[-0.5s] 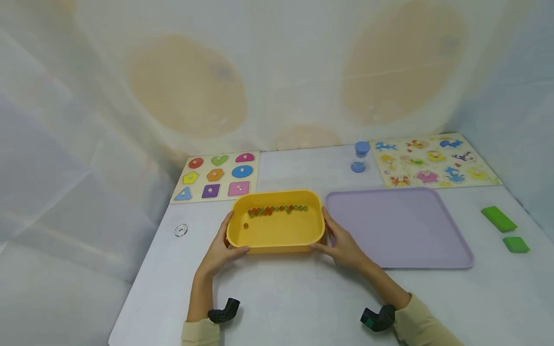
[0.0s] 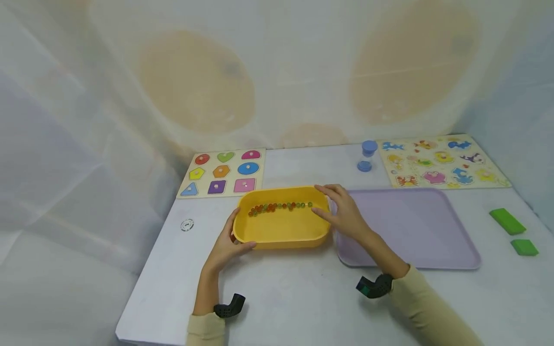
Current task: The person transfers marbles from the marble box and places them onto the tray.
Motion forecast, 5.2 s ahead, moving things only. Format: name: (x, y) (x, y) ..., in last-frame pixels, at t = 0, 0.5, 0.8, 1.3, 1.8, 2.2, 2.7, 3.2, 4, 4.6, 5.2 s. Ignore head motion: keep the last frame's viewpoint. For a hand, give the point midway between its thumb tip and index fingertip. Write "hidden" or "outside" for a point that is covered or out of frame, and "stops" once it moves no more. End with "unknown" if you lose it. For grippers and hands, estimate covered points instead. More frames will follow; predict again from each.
dark green marble: hidden hidden hidden hidden (290, 194) (369, 205) (359, 225) (342, 257) stops
red marble: hidden hidden hidden hidden hidden hidden hidden hidden hidden (284, 201) (381, 210)
right hand: (313, 199) (280, 204) (280, 208) (281, 210) (299, 198) (372, 207) (358, 197) (280, 201) (276, 210) (288, 202) (382, 210)

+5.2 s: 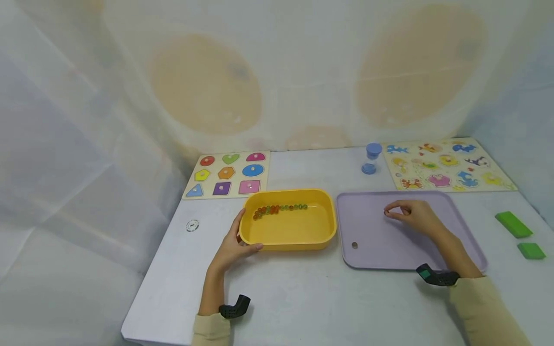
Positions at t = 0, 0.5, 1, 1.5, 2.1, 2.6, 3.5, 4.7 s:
red marble: (386, 211) (366, 254) stops
red marble: hidden hidden hidden hidden (292, 199) (384, 207) (400, 214) (400, 214)
right hand: (387, 212) (373, 204) (291, 198) (287, 208) (295, 203) (384, 209) (294, 196) (329, 199)

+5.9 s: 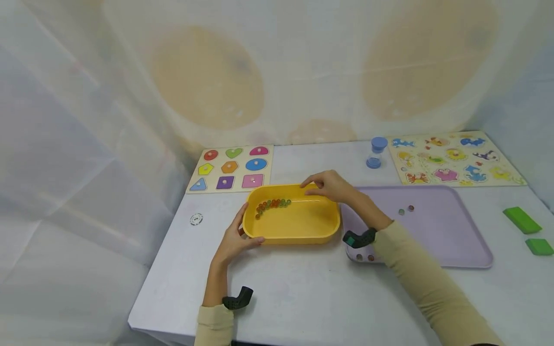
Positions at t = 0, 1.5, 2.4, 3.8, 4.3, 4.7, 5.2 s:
green marble: hidden (366, 196) hidden (373, 238) stops
green marble: hidden hidden hidden (350, 195) (392, 213) (386, 217) (386, 217)
right hand: (305, 191) (365, 197) (333, 192) (350, 197) (393, 212) (345, 192) (288, 198)

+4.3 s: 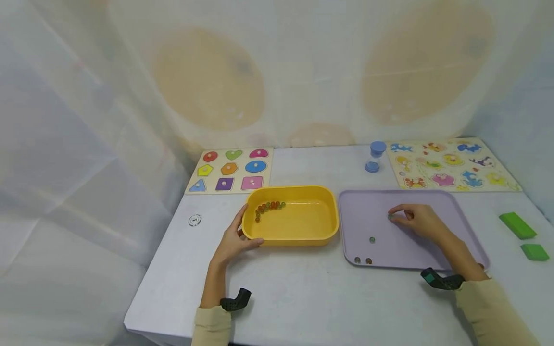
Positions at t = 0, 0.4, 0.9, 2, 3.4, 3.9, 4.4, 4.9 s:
green marble: (390, 216) (355, 239) stops
green marble: hidden hidden hidden (329, 191) (387, 221) stops
green marble: hidden hidden hidden hidden hidden (287, 207) (345, 193) (392, 209)
right hand: (391, 215) (344, 195) (287, 200) (332, 193) (284, 201) (286, 207) (344, 195) (391, 209)

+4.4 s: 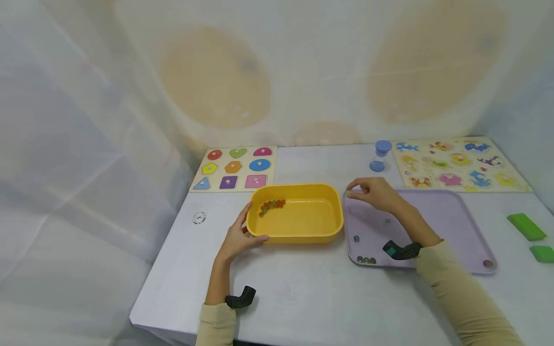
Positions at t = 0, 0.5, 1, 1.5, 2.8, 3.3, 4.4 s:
green marble: (348, 192) (395, 209) (380, 230) (363, 253) stops
red marble: hidden hidden hidden (280, 203) (375, 200) (394, 212) (383, 226)
right hand: (348, 194) (396, 209) (336, 187) (283, 202) (375, 202) (395, 210) (285, 202)

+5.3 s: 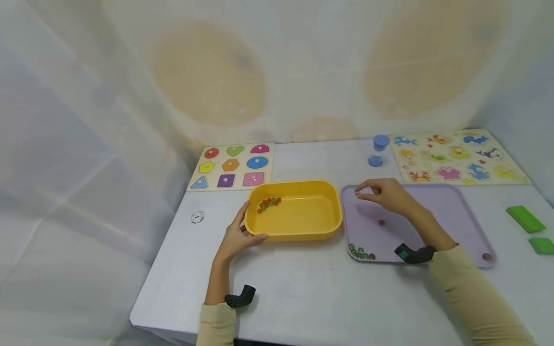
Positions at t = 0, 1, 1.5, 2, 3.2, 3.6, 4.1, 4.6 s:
dark glass marble: (357, 193) (373, 210) (380, 218) (380, 218) (380, 218) hidden hidden hidden
red marble: hidden (288, 199) (288, 199) (294, 199) (386, 220) stops
right hand: (357, 195) (321, 190) (291, 200) (295, 201) (369, 191) (297, 187) (284, 199) (290, 201)

